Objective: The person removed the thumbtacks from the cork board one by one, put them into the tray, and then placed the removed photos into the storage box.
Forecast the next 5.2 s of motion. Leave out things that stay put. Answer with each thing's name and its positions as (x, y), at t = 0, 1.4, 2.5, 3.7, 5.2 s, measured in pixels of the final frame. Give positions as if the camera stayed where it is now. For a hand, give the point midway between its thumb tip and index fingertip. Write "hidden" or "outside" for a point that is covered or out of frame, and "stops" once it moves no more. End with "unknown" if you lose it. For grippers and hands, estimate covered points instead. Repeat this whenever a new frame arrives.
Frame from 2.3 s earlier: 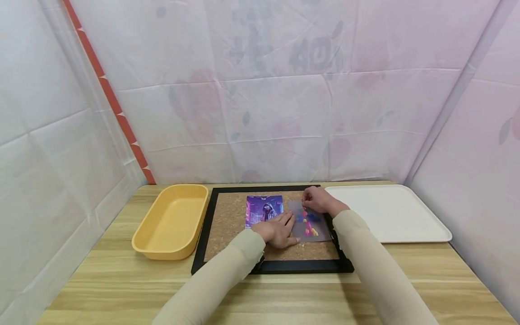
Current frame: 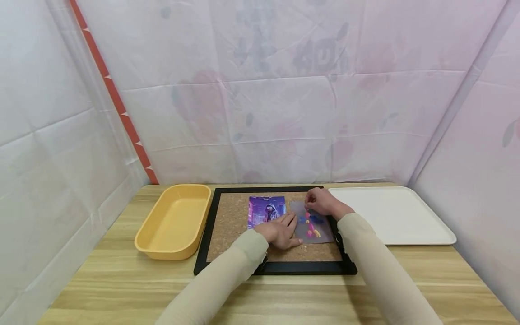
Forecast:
small metal thumbtack: (306, 205) (307, 204) (307, 204) (311, 203) (331, 203)
right hand: (311, 206) (312, 206) (313, 205) (318, 205) (339, 204)

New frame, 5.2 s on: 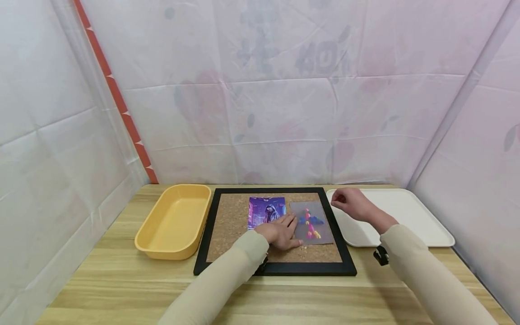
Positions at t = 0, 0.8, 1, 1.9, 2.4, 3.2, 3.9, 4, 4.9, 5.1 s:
small metal thumbtack: (331, 204) (341, 207) (343, 207) (349, 206) (356, 209) (358, 212) stops
right hand: (339, 205) (348, 208) (351, 208) (358, 208) (365, 212) (368, 212) (370, 214) (371, 214) (363, 200) (356, 201)

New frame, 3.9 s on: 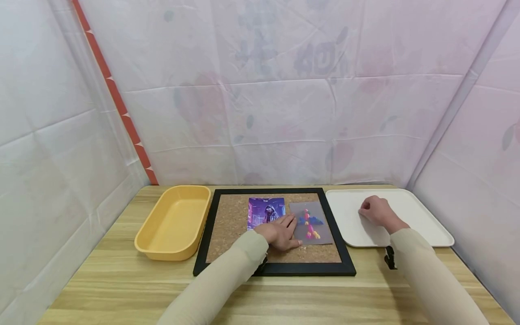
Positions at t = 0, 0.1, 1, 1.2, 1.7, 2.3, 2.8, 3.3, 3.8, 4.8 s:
right hand: (370, 214) (370, 214) (363, 200) (355, 201) (336, 202) (326, 204) (324, 202) (324, 202) (326, 212) (327, 219)

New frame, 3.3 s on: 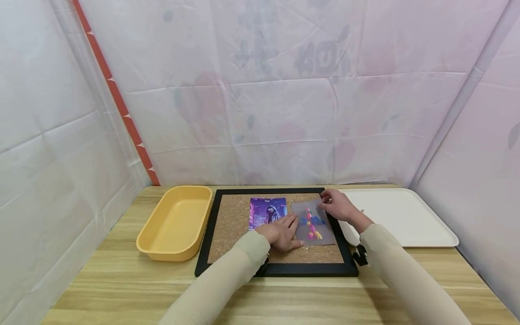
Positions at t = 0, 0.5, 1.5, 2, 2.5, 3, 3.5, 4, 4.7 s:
right hand: (325, 202) (328, 212) (329, 219) (329, 220) stops

